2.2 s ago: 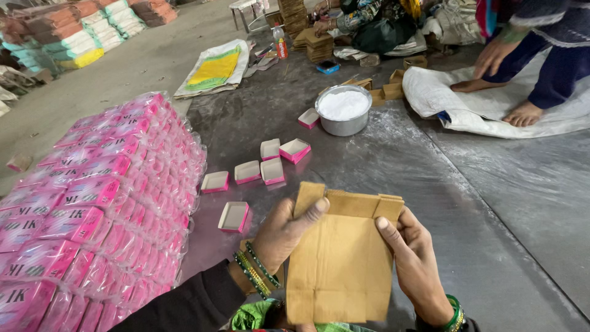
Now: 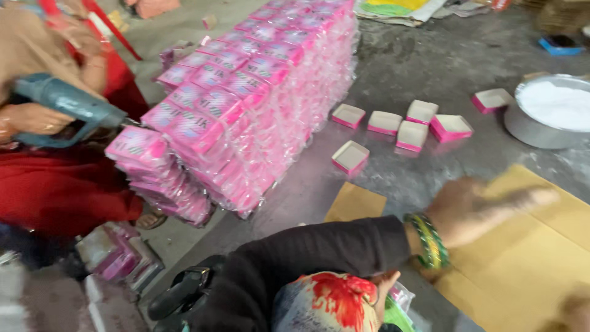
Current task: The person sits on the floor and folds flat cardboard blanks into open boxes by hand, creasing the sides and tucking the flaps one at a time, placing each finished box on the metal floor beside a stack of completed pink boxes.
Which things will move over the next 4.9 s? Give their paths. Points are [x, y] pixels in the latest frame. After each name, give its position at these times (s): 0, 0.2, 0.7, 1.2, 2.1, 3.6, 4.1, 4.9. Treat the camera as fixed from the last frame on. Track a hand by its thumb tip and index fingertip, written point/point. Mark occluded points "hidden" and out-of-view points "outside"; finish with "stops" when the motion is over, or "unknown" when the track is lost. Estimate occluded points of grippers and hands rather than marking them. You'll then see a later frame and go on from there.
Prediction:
bunch of brown cardboard blanks: [518, 254] [488, 242] [365, 199] [360, 197] [365, 200] [353, 195] [357, 196] [360, 203]
left hand: [534, 205]/[501, 219] [468, 177]/[456, 186] [357, 190]/[343, 185] [357, 215]/[355, 180] [376, 187]/[373, 186] [380, 212]/[378, 181] [383, 213]/[377, 185] [382, 216]/[381, 187]
right hand: outside/[571, 268] [525, 279]/[515, 261] [375, 221]/[390, 209] [365, 222]/[385, 203] [348, 236]/[354, 203] [372, 193]/[378, 186] [376, 207]/[387, 183] [459, 299]/[475, 277]

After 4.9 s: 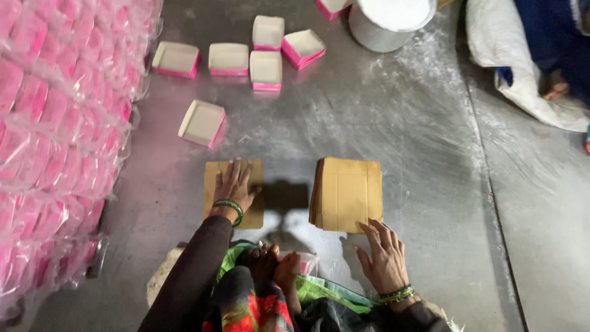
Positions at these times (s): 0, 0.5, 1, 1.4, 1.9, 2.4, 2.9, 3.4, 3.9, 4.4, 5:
bunch of brown cardboard blanks: [352, 195] [352, 196] [352, 197] [350, 198] [358, 222] [366, 217] [457, 257] [491, 306] [536, 280] [563, 307] [567, 295]
left hand: [265, 187]/[252, 153] [341, 216]/[314, 190] [340, 212]/[315, 193] [330, 210]/[306, 195] [335, 217]/[333, 209] [346, 224]/[342, 210] [459, 287]/[449, 253] [520, 292]/[476, 228] [537, 289]/[504, 236] outside/[527, 313] [562, 322]/[542, 280]
right hand: [355, 244]/[363, 219] [365, 223]/[385, 205] [366, 224]/[380, 212] [366, 222]/[371, 216] [374, 229]/[381, 213] [378, 230]/[379, 219] [471, 261]/[449, 224] [446, 316]/[478, 280] [538, 291]/[532, 249] [532, 292]/[550, 279] [535, 293]/[578, 272]

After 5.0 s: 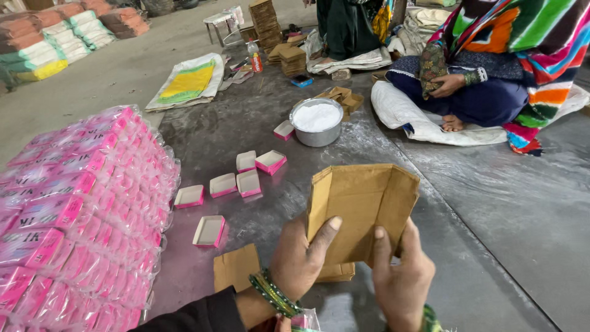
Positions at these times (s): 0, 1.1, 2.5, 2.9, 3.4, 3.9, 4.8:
bunch of brown cardboard blanks: [361, 214] [332, 269] [345, 276] [335, 272] [319, 266] [306, 257] [317, 206]
left hand: [338, 219]/[342, 210] [318, 226]/[326, 227] [322, 254]/[327, 247] [321, 236]/[322, 208] [313, 229]/[317, 225] [301, 214]/[298, 203] [290, 211]/[293, 207]
right hand: [375, 229]/[395, 209] [366, 234]/[358, 217] [371, 233]/[363, 221] [366, 230]/[361, 216] [338, 255]/[351, 237] [339, 240]/[348, 238] [392, 211]/[391, 196]

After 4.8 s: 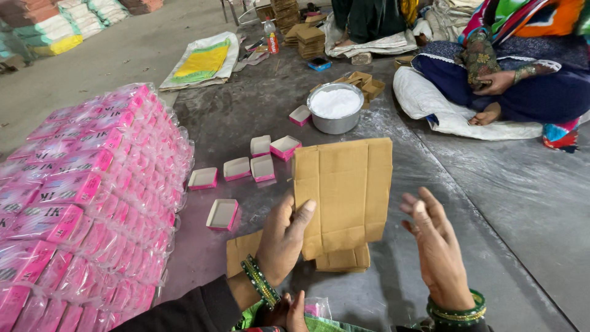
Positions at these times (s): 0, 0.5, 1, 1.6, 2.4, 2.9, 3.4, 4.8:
bunch of brown cardboard blanks: [342, 196] [345, 242] [343, 256] [363, 265] [383, 274] [359, 262] [330, 260] [330, 262]
left hand: [314, 201]/[316, 197] [332, 221]/[336, 216] [326, 217]/[335, 219] [340, 221]/[343, 206] [341, 240]/[351, 229] [338, 224]/[343, 220] [336, 225]/[325, 236] [317, 208]/[320, 212]
right hand: [421, 205]/[419, 190] [391, 222]/[381, 203] [392, 228]/[392, 220] [393, 224]/[381, 221] [405, 225]/[395, 225] [381, 229]/[393, 201] [359, 248]/[371, 236] [389, 222]/[358, 224]

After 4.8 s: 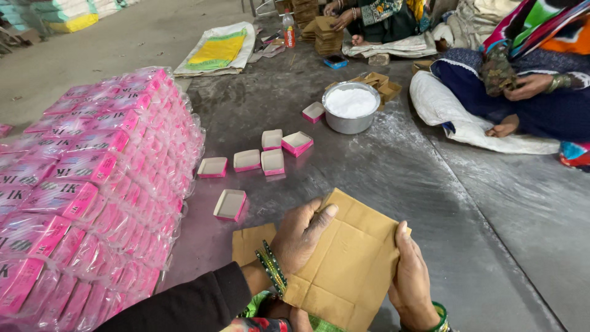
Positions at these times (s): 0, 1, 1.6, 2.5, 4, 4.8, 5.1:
bunch of brown cardboard blanks: [344, 261] [250, 229] [247, 249] [258, 252] stops
bunch of brown cardboard blanks: hidden [333, 234] [333, 234] [345, 235] [360, 217] [354, 251] [347, 231]
left hand: [336, 207]/[337, 211] [239, 220]/[238, 221] [242, 245]/[228, 241] [341, 248]/[320, 239] [337, 239]/[337, 230] [333, 254]/[335, 248] [329, 247]/[327, 238]
right hand: [405, 226]/[372, 226] [261, 225]/[262, 224] [259, 259]/[269, 250] [360, 258]/[379, 237] [365, 250]/[382, 230] [369, 258]/[370, 238] [366, 240]/[367, 224]

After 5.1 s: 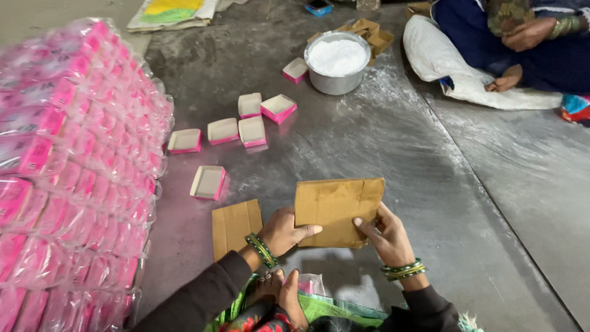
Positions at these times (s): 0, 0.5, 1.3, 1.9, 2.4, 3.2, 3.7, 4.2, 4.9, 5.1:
bunch of brown cardboard blanks: [337, 213] [363, 226] [389, 257] [415, 217] [414, 224] [381, 239] [409, 272] [387, 261] [338, 221] [354, 245]
left hand: [318, 229]/[315, 219] [344, 213]/[352, 197] [375, 218]/[377, 190] [383, 226]/[377, 217] [419, 274]/[410, 225] [360, 228]/[365, 160] [326, 264]/[362, 251] [324, 270]/[360, 245] [318, 202]/[317, 192] [345, 227]/[344, 214]
right hand: [357, 219]/[359, 201] [401, 220]/[387, 194] [356, 282]/[368, 258] [420, 222]/[413, 206] [398, 228]/[423, 198] [417, 239]/[412, 212] [431, 262]/[441, 246] [421, 248]/[431, 244] [373, 223]/[367, 196] [402, 214]/[385, 197]

